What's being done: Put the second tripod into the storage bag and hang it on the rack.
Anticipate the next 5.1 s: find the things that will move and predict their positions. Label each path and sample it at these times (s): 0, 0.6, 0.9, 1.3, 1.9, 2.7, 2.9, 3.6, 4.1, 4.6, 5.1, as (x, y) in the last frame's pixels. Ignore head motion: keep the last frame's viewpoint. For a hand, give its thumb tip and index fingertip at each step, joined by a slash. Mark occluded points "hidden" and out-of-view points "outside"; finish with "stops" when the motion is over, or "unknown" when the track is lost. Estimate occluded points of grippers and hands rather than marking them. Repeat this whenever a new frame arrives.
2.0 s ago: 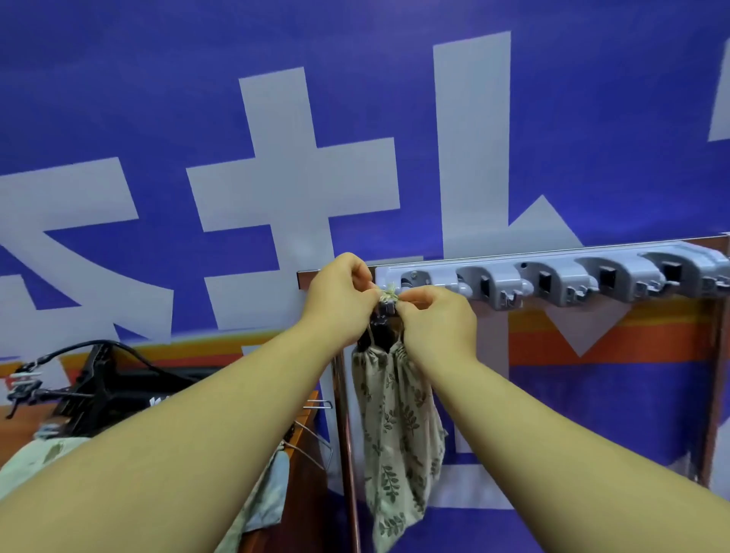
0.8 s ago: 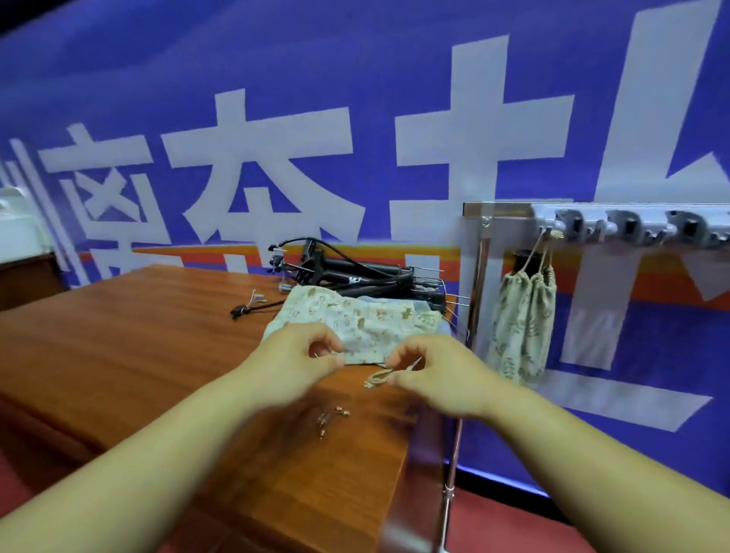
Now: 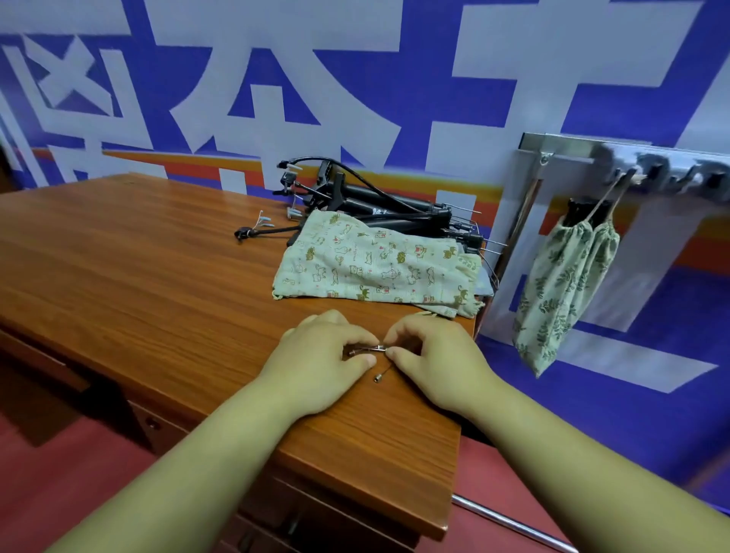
black hand pump: (388, 226) (388, 226) (388, 226) (388, 226) (388, 226) (388, 226) (384, 226) (392, 191) (452, 160) (520, 219) (499, 241)
metal inflation needle: (374, 349) (391, 343) (391, 350) (395, 352) (404, 320) hidden hidden hidden hidden hidden hidden
left hand: (376, 353)/(381, 334) (391, 361)/(377, 327) (378, 347)/(376, 335) (369, 341)/(374, 324) (373, 320)/(373, 306) (368, 227)/(367, 213) (368, 230)/(366, 217) (376, 234)/(375, 220) (420, 193)/(421, 175) (470, 279)/(427, 284) (441, 273)/(440, 274)
right hand: (389, 350)/(384, 345) (404, 344)/(399, 335) (405, 349)/(397, 347) (402, 356)/(395, 354) (410, 323)/(402, 326) (410, 193)/(416, 206) (396, 201)/(409, 211) (426, 200)/(437, 187) (466, 187)/(489, 188) (539, 253)/(574, 260) (515, 276)/(555, 281)

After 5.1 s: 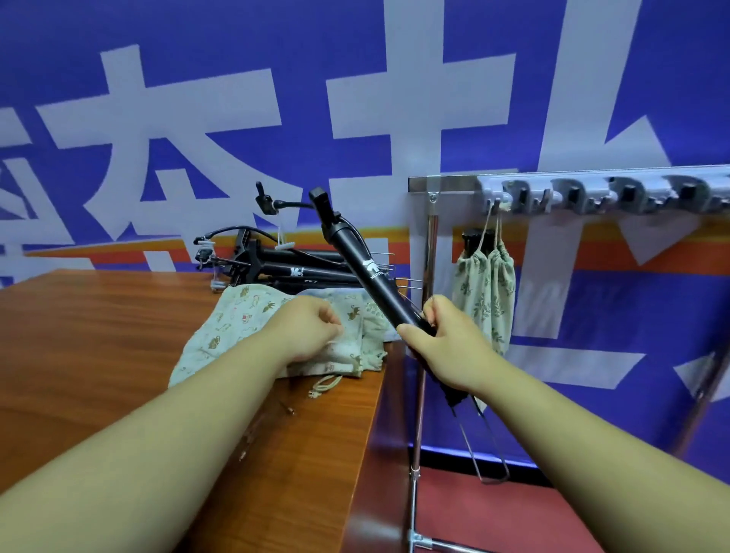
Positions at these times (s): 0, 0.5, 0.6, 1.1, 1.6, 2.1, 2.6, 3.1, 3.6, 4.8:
black hand pump: (384, 291) (358, 290) (354, 280) (368, 286) (362, 302) (342, 253) (330, 238) (366, 211) (517, 157) (609, 353)
animal-print drawstring bag: (268, 325) (295, 344) (300, 334) (270, 327) (272, 332) (300, 327) (284, 316) (289, 271) (377, 249) (546, 459)
left hand: (339, 331)/(338, 332) (318, 322)/(318, 326) (312, 302)/(314, 305) (343, 383)/(347, 366) (346, 367)/(345, 367) (316, 296)/(320, 302) (273, 340)/(280, 330) (263, 232)/(254, 238) (307, 187)/(300, 203) (550, 356)/(557, 344)
right hand: (397, 326)/(434, 324) (362, 334)/(404, 322) (354, 326)/(401, 313) (364, 329)/(411, 318) (365, 353)/(407, 338) (333, 310)/(378, 292) (319, 282)/(347, 276) (345, 244)/(375, 248) (477, 199)/(516, 210) (575, 439)/(599, 421)

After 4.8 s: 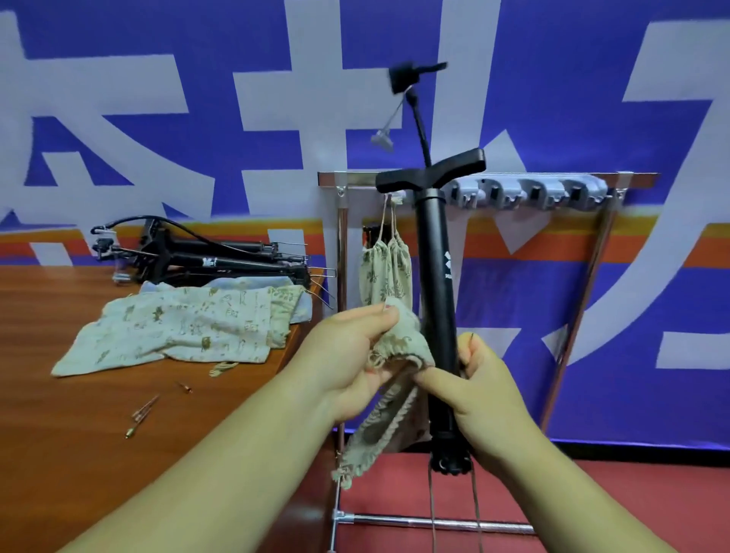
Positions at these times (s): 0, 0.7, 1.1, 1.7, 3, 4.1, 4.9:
black hand pump: (438, 308) (428, 293) (441, 305) (463, 321) (559, 472) (525, 479) (450, 478)
animal-print drawstring bag: (388, 393) (395, 411) (378, 406) (379, 440) (351, 417) (350, 451) (382, 484)
left hand: (400, 315)/(408, 306) (400, 374)/(390, 326) (351, 339)/(340, 328) (348, 404)/(378, 367) (325, 401)/(319, 339) (339, 418)/(353, 359) (377, 457)/(418, 403)
right hand: (411, 376)/(434, 363) (407, 343)/(412, 331) (420, 346)/(441, 344) (445, 370)/(479, 371) (574, 500)/(630, 488) (534, 503)/(581, 491) (458, 481)/(455, 489)

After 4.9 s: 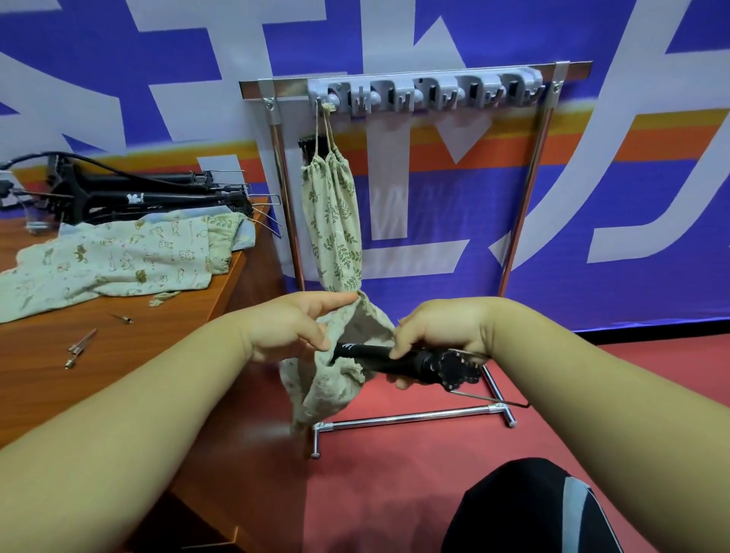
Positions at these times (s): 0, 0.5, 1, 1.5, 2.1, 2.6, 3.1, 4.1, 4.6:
black hand pump: (390, 359) (378, 364) (385, 355) (368, 321) (375, 317) (373, 293) (362, 276) (346, 276) (354, 285)
animal-print drawstring bag: (331, 374) (320, 384) (324, 372) (314, 362) (331, 379) (337, 349) (356, 342) (360, 375) (377, 384)
left hand: (324, 353)/(362, 304) (328, 339)/(357, 295) (335, 327)/(351, 289) (337, 316)/(356, 281) (369, 338)/(380, 304) (370, 314)/(374, 276) (362, 300)/(369, 272) (338, 295)/(348, 275) (350, 304)/(356, 283)
right hand: (397, 360)/(395, 367) (403, 374)/(399, 344) (412, 366)/(404, 332) (405, 323)/(383, 304) (412, 315)/(384, 276) (398, 289)/(392, 244) (345, 217)/(371, 192) (390, 314)/(390, 338) (385, 312)/(404, 339)

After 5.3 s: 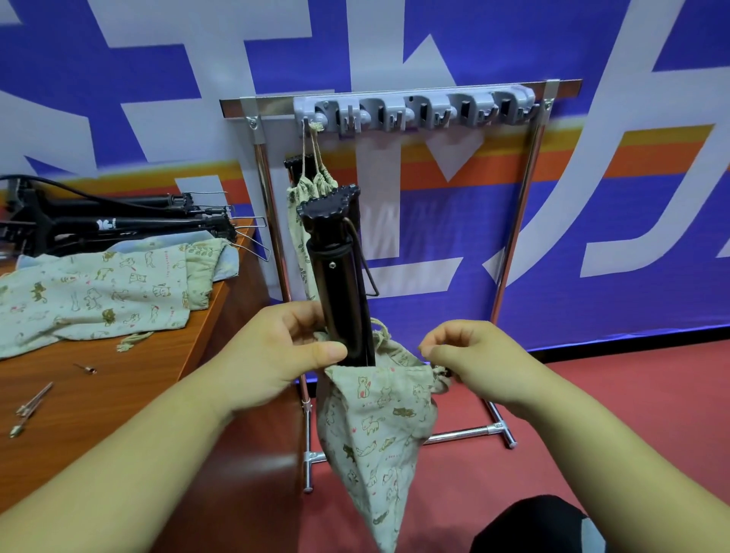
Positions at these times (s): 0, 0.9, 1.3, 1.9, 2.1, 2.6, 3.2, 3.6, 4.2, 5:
black hand pump: (348, 325) (343, 323) (353, 333) (353, 342) (358, 345) (394, 347) (382, 351) (365, 354) (336, 385) (330, 385)
animal-print drawstring bag: (376, 433) (389, 415) (387, 442) (388, 451) (398, 453) (404, 421) (396, 413) (383, 430) (387, 413) (368, 429)
left hand: (344, 351)/(359, 319) (341, 345)/(346, 321) (345, 350)/(354, 322) (352, 362)/(356, 345) (354, 371)/(354, 356) (331, 346)/(347, 309) (338, 347)/(349, 312) (331, 295)/(355, 314) (343, 333)/(351, 316) (334, 323)/(343, 313)
right hand: (427, 353)/(423, 357) (411, 309)/(406, 282) (366, 290)/(371, 227) (338, 269)/(327, 185) (330, 276)/(313, 204) (385, 290)/(370, 271) (393, 313)/(372, 311) (376, 318)/(360, 298) (385, 331)/(397, 311) (348, 326)/(369, 310)

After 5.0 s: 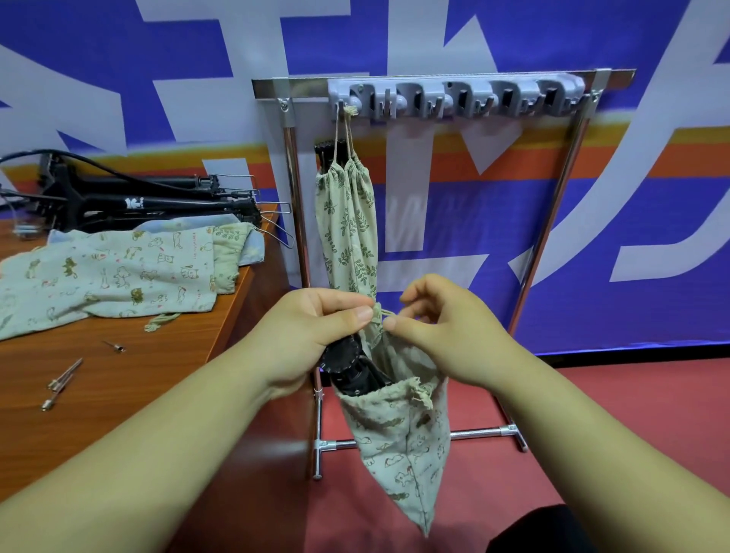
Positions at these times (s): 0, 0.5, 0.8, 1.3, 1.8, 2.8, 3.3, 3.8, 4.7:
black hand pump: (360, 380) (361, 382) (354, 379) (344, 359) (341, 351) (353, 336) (351, 332) (349, 330) hidden
animal-print drawstring bag: (399, 428) (402, 430) (409, 435) (387, 429) (388, 427) (405, 400) (409, 395) (407, 402) (443, 399)
left hand: (369, 316)/(375, 305) (364, 320)/(369, 316) (358, 323)/(363, 318) (336, 301)/(336, 302) (328, 296)/(331, 295) (396, 348)/(397, 329) (383, 349)/(373, 349) (389, 342)/(379, 345) (417, 320)/(425, 323)
right hand: (381, 320)/(403, 304) (404, 315)/(405, 307) (418, 304)/(423, 293) (393, 393)/(389, 354) (370, 410)/(378, 347) (407, 324)/(415, 300) (413, 321)/(422, 297) (411, 310)/(411, 287) (447, 317)/(457, 279)

